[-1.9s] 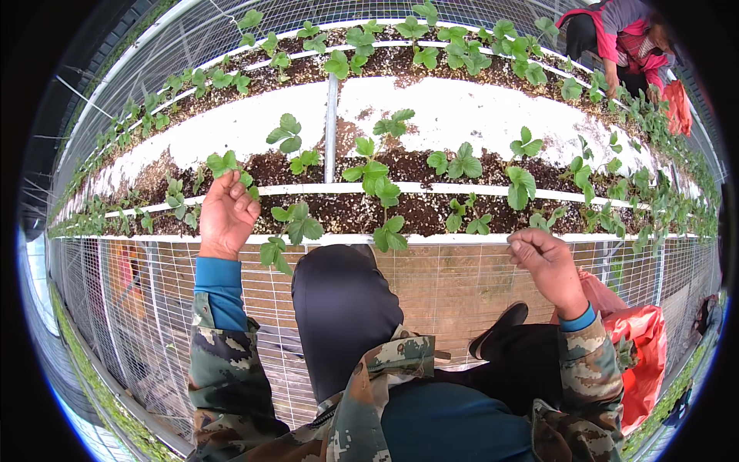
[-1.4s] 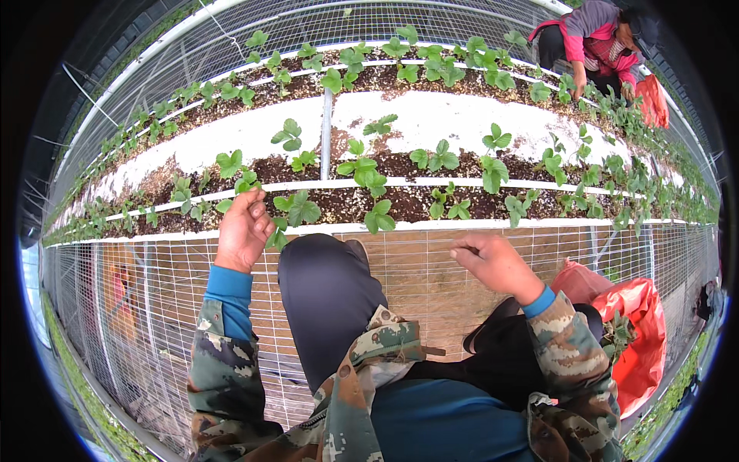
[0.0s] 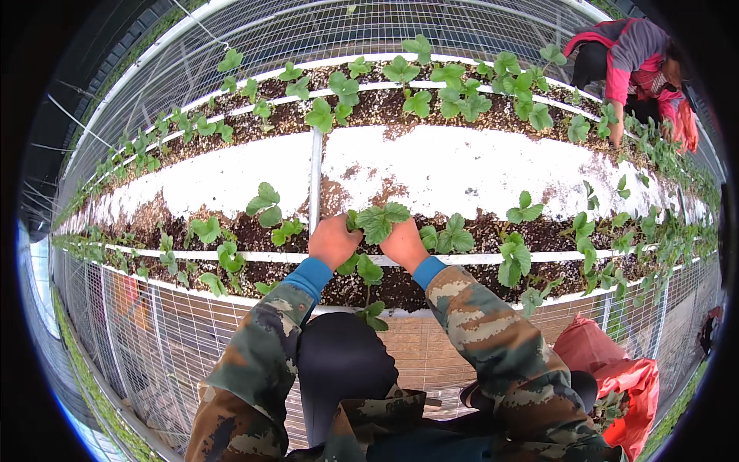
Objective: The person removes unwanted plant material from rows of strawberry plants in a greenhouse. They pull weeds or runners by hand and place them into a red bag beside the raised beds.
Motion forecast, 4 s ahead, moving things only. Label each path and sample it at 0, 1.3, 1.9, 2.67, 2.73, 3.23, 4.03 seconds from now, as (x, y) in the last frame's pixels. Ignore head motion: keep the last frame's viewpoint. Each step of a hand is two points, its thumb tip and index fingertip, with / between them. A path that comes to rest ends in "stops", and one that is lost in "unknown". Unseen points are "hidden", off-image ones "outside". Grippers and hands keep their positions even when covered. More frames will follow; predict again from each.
green strawberry leaf sprig: (382, 219) (642, 434) hidden hidden hidden hidden hidden
left hand: (357, 232)/(347, 229) (241, 250)/(254, 251) (439, 394)/(431, 387) (449, 376)/(449, 359) (449, 372)/(450, 355) (421, 355)/(413, 358) (620, 378)/(593, 367)
right hand: (371, 223)/(371, 220) (639, 416)/(635, 406) (625, 428)/(619, 413) (488, 368)/(494, 350) (482, 369)/(490, 352) (573, 397)/(572, 390) (606, 460)/(600, 454)

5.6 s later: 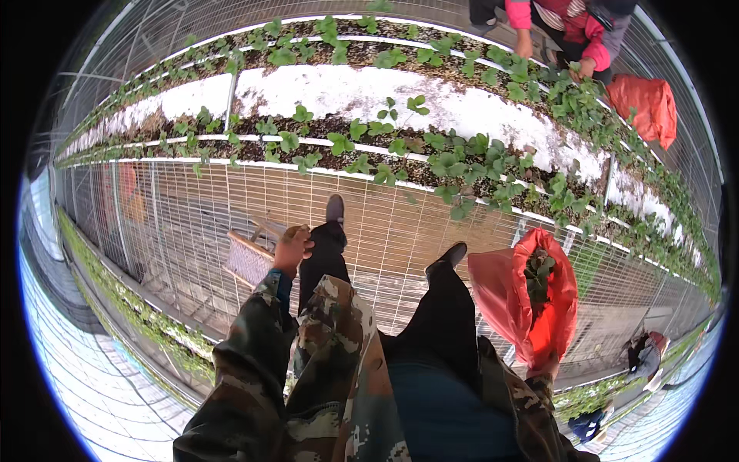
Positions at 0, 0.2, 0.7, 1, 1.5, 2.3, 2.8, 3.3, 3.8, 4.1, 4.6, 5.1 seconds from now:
red plastic bag: (528, 295) (534, 286) (544, 281) (538, 275) (534, 274) (584, 306) (602, 289) (592, 288) (605, 285) stops
wooden folding stool with woven seat: (254, 254) (254, 254) (254, 265) (256, 267) (305, 321) (357, 328) (398, 332) (442, 260) (530, 253) (536, 284) (494, 293) (470, 310)
left hand: (298, 225)/(302, 227) (293, 269)/(298, 276) (283, 258)/(279, 277) (288, 266)/(281, 280) (307, 315)/(306, 325) (351, 341)/(358, 347) (352, 350)/(357, 361) (433, 318)/(415, 320) (518, 310)/(520, 293) (521, 325)/(526, 306) (481, 268)/(477, 266) (485, 240)/(480, 242)
right hand: (558, 348)/(552, 344) (550, 320)/(545, 322) (535, 290)/(531, 292) (533, 282)/(530, 285) (530, 259)/(524, 259) (613, 356)/(608, 350) (598, 333)/(592, 329) (581, 313)/(573, 317) (602, 253)/(608, 238) (549, 268)/(541, 258) (505, 302)/(502, 297) (477, 308)/(477, 306)

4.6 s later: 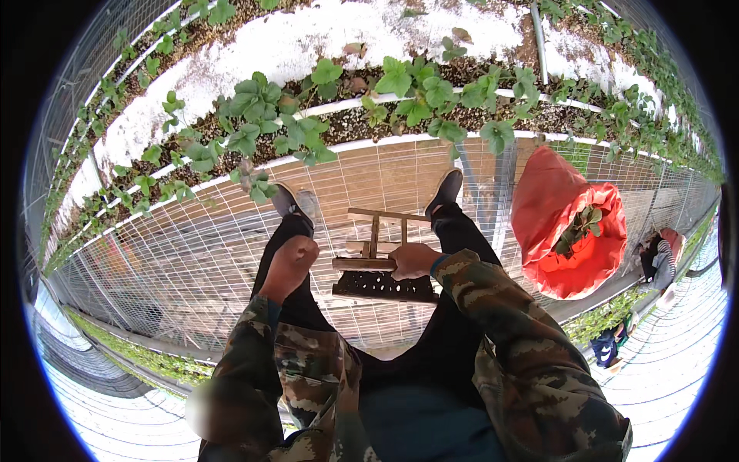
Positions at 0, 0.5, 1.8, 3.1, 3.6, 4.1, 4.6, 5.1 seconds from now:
wooden folding stool with woven seat: (385, 266) (383, 285) (374, 224) stops
withered tan leaf sprig: (357, 69) (357, 69) (357, 69) (357, 69) (360, 60) (361, 63) (350, 61) (337, 89)
left hand: (318, 254)/(315, 251) (320, 211)/(319, 214) (341, 194)/(334, 186) (356, 133)/(351, 123) (345, 93)/(338, 86) stops
right hand: (397, 280)/(398, 269) (383, 281)/(386, 275) (369, 128)/(370, 128) (365, 81)/(364, 77) (358, 82)/(356, 79) (355, 86)/(354, 85) (342, 79)/(346, 75) (342, 72)/(343, 76)

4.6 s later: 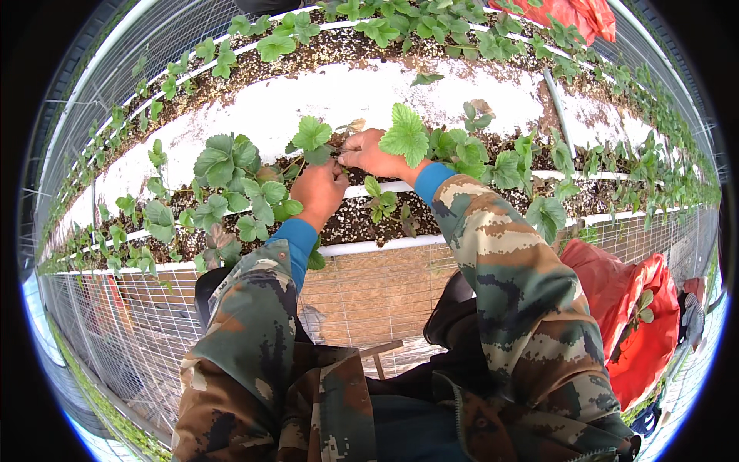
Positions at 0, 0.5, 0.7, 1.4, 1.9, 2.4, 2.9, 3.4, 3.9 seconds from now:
withered tan leaf sprig: (353, 128) (283, 105) (596, 225) hidden hidden hidden hidden hidden hidden
dark brownish wilted leaf: hidden (369, 168) (369, 168) (369, 168) (369, 168) (369, 168) (369, 168) (397, 162) (382, 161)
left hand: (345, 176)/(339, 171) (347, 177)/(341, 173) (353, 166)/(346, 154) (353, 211)/(349, 203) (371, 208)/(375, 191) (387, 210)/(385, 194) (363, 199)/(371, 180) (369, 202)/(381, 185) (368, 203)/(381, 190)
right hand: (344, 161)/(350, 157) (328, 105)/(333, 120) (622, 210)/(604, 225) (453, 239)/(455, 224) (397, 215)/(404, 206) (415, 199)/(420, 194) (397, 211)/(401, 192) (383, 211)/(381, 186) (384, 211)/(384, 194)

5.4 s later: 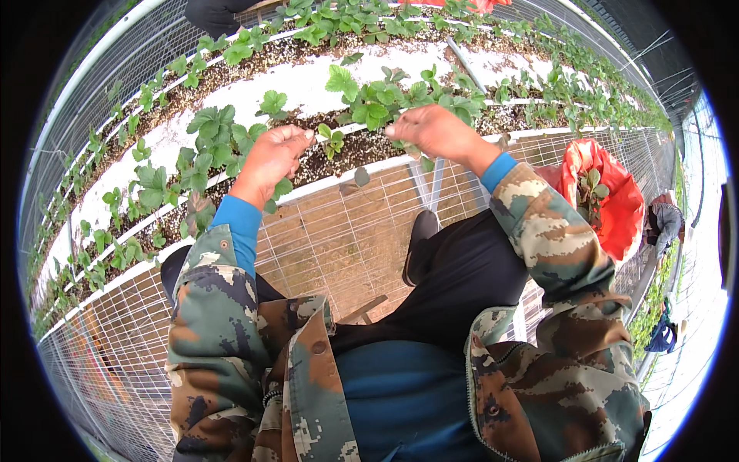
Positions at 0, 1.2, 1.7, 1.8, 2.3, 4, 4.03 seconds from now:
dark brownish wilted leaf: (354, 181) (372, 216) (322, 189) (354, 139) hidden hidden hidden
left hand: (309, 134)/(312, 141) (275, 222)/(269, 212) (275, 225)/(269, 216) (270, 220)/(264, 208) (261, 238)/(255, 231) (266, 193)/(259, 191) (269, 193)/(263, 191)
right hand: (389, 133)/(396, 137) (371, 223)/(373, 213) (347, 198)/(347, 193) (399, 156)/(396, 144) (559, 173)/(570, 174) (281, 182)/(282, 182) (282, 177)/(280, 181)

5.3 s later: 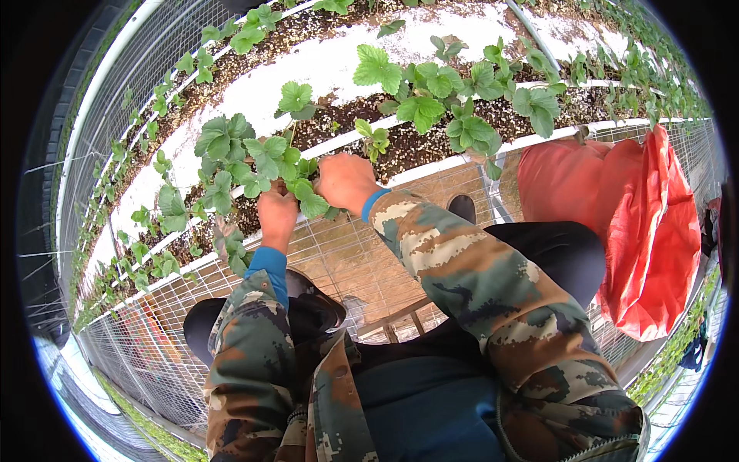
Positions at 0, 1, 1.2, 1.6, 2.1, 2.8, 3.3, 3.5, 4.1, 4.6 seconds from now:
bunch of green strawberry leaves: (331, 211) (307, 177) (308, 177) (339, 153) (351, 145) (311, 102) (305, 117) (304, 113) (295, 115) (314, 112)
left hand: (291, 190)/(287, 183) (298, 188)/(288, 183) (298, 187)/(287, 181) (297, 182)/(287, 179) (302, 175)/(304, 173) (310, 166)/(311, 164) (304, 166)/(299, 165) (310, 175)/(307, 171) (298, 180)/(294, 174) (277, 171)/(281, 162)
right hand: (323, 182)/(331, 181) (288, 154)/(301, 155) (291, 154)/(302, 152) (322, 137)/(322, 145) (339, 130)/(340, 134) (325, 152)/(327, 150) (328, 172)/(314, 158) (328, 170)/(316, 157) (311, 180)/(304, 167) (321, 181)/(323, 170)

